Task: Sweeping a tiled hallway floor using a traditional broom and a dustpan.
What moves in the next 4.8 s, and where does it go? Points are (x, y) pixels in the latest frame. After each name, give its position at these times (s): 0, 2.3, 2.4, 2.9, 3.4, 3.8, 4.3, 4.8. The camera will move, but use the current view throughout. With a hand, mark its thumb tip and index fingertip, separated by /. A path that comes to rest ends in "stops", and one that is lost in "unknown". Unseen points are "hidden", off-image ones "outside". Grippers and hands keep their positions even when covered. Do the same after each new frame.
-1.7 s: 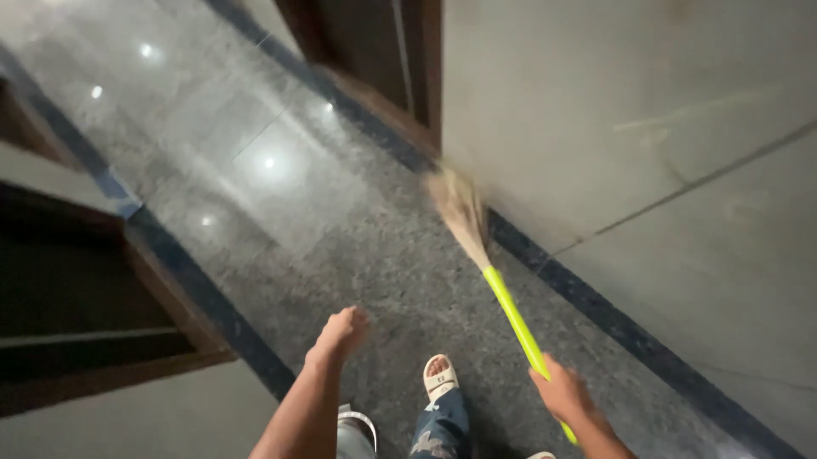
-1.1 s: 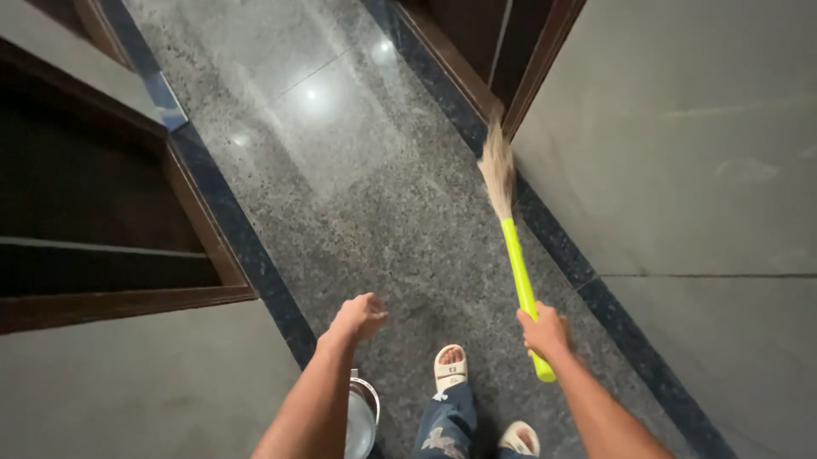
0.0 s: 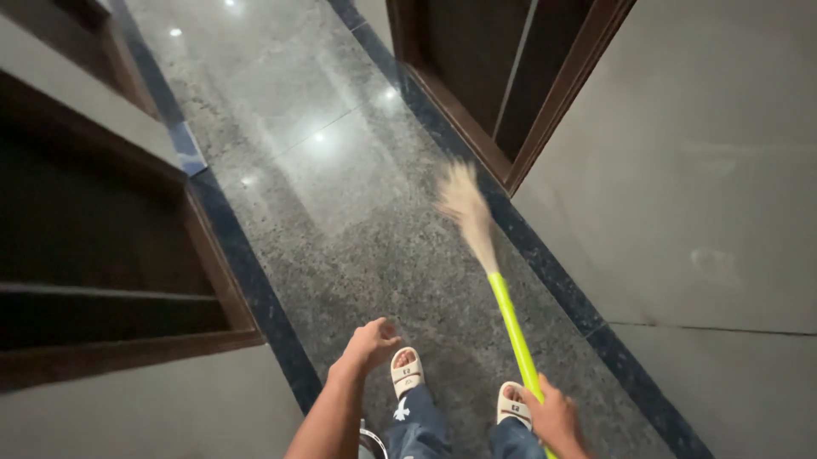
grass broom with neon yellow-green handle: (498, 284) (373, 328) (326, 298) (304, 171) (423, 302) (393, 166) (311, 180) (334, 266)
left hand: (399, 342)/(390, 332) (296, 309)/(293, 307) (284, 308)/(281, 307) (245, 315)/(240, 319) (306, 257)/(299, 263) (309, 269)/(303, 276) (291, 251)/(287, 258) (221, 284)/(218, 291)
right hand: (520, 390)/(530, 378) (375, 371)/(371, 387) (349, 337)/(345, 355) (364, 224)/(369, 234) (498, 239)/(484, 246) (458, 159)/(461, 154) (403, 160)/(414, 159) (383, 224)/(384, 222)

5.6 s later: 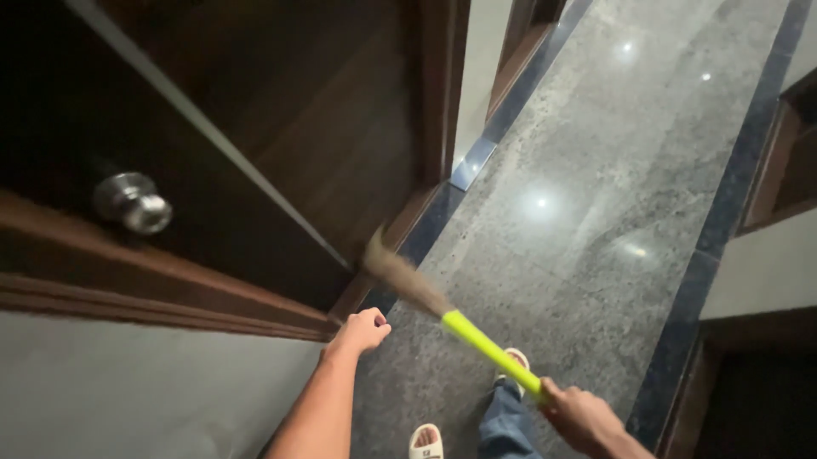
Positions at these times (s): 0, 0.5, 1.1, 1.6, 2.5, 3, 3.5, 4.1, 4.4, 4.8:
grass broom with neon yellow-green handle: (456, 321) (542, 255) (569, 235) (518, 289) (647, 200) (679, 283) (677, 132) (613, 95) (606, 84) (637, 98)
left hand: (386, 327)/(380, 322) (419, 298)/(409, 294) (456, 248)/(447, 246) (492, 222)/(484, 219) (586, 187)/(573, 186) (594, 180)/(579, 178) (589, 152)/(577, 151) (541, 103)/(531, 105) (576, 96)/(566, 98) (587, 92)/(576, 95)
right hand: (541, 403)/(547, 388) (587, 332)/(598, 334) (593, 301)/(604, 303) (617, 365)/(609, 346) (730, 285)/(733, 276) (762, 337)/(761, 329) (727, 201)/(735, 200) (630, 145)/(641, 150) (642, 136)/(653, 137) (662, 143)/(671, 149)

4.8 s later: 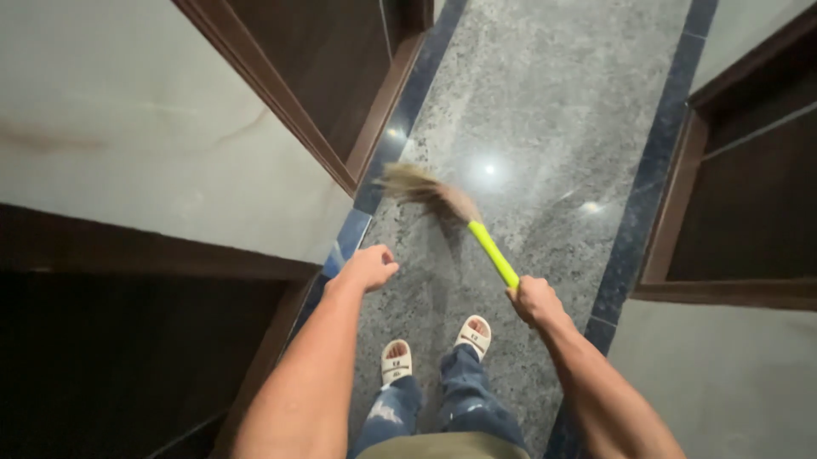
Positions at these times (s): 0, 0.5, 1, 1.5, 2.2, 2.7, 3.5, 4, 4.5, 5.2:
grass broom with neon yellow-green handle: (477, 229) (447, 233) (483, 171) (534, 193) (536, 277) (608, 250) (545, 245) (533, 271) (576, 208) (505, 229)
left hand: (394, 269)/(387, 263) (420, 230)/(413, 222) (410, 126)/(404, 122) (424, 129)/(420, 126) (465, 162)/(460, 158) (493, 189)/(492, 187) (540, 151)/(539, 153) (547, 182)/(549, 183) (553, 168)/(554, 169) (531, 174)/(533, 175)
right hand: (505, 300)/(518, 300) (506, 283)/(513, 278) (508, 271)/(520, 261) (538, 260)/(552, 260) (573, 349)/(580, 341) (542, 315)/(552, 328) (458, 265)/(467, 285) (477, 257)/(461, 262) (497, 231)/(497, 245) (451, 231)/(441, 236)

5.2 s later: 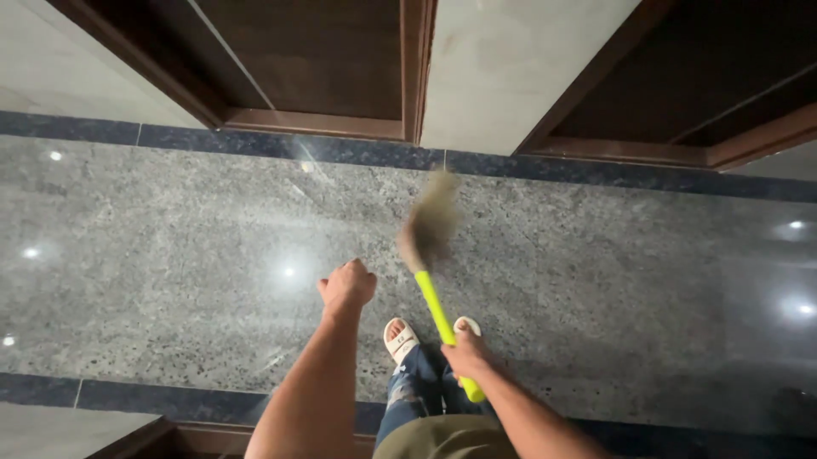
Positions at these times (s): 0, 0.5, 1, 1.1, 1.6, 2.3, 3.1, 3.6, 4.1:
grass broom with neon yellow-green handle: (424, 280) (492, 251) (461, 272) (412, 270) (480, 236) (376, 210) (348, 272) (230, 224) (227, 299)
left hand: (367, 275)/(363, 271) (405, 269)/(402, 266) (376, 271)/(375, 267) (360, 270)/(358, 267) (317, 244)/(313, 241) (316, 242)/(316, 241) (272, 250)/(275, 250) (184, 275)/(187, 275) (158, 286)/(162, 290)
right hand: (448, 341)/(454, 348) (527, 346)/(537, 336) (475, 340)/(482, 347) (443, 333)/(452, 339) (489, 328)/(499, 331) (416, 270)/(425, 270) (356, 343)/(369, 345) (287, 305)/(293, 305) (240, 349)/(251, 355)

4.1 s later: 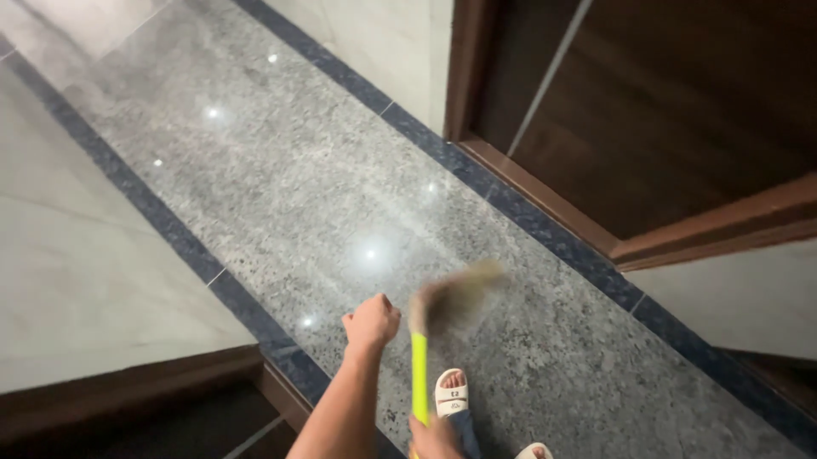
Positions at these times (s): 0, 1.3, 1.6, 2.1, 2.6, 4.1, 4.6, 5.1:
grass broom with neon yellow-green handle: (419, 343) (450, 135) (426, 112) (350, 59) (323, 34) hidden (250, 34) hidden
left hand: (393, 309)/(388, 308) (378, 190)/(372, 196) (349, 152)/(344, 158) (282, 114)/(280, 123) (259, 110)/(256, 122) (237, 123)/(232, 133) (239, 144)/(234, 153) (212, 138)/(204, 144)
right hand: (408, 398)/(413, 411) (477, 200)/(484, 203) (477, 153)/(483, 155) (395, 98)/(400, 104) (374, 56)/(381, 63) unknown

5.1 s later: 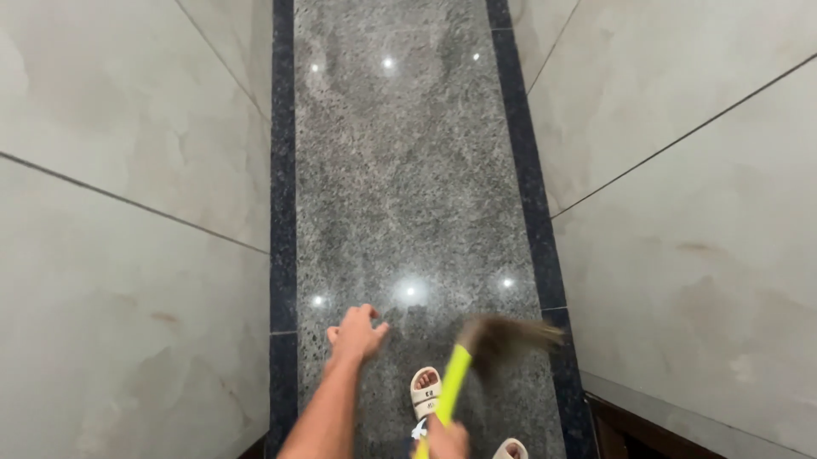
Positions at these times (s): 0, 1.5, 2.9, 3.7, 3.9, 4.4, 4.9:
grass broom with neon yellow-green handle: hidden (535, 312) (491, 357) (393, 327) (401, 431) (382, 280) (358, 159)
left hand: (387, 327)/(374, 315) (434, 335)/(423, 339) (391, 389)/(378, 395) (355, 390)/(346, 395) (337, 387)/(331, 392) (321, 359)/(316, 368) (315, 265)/(308, 272)

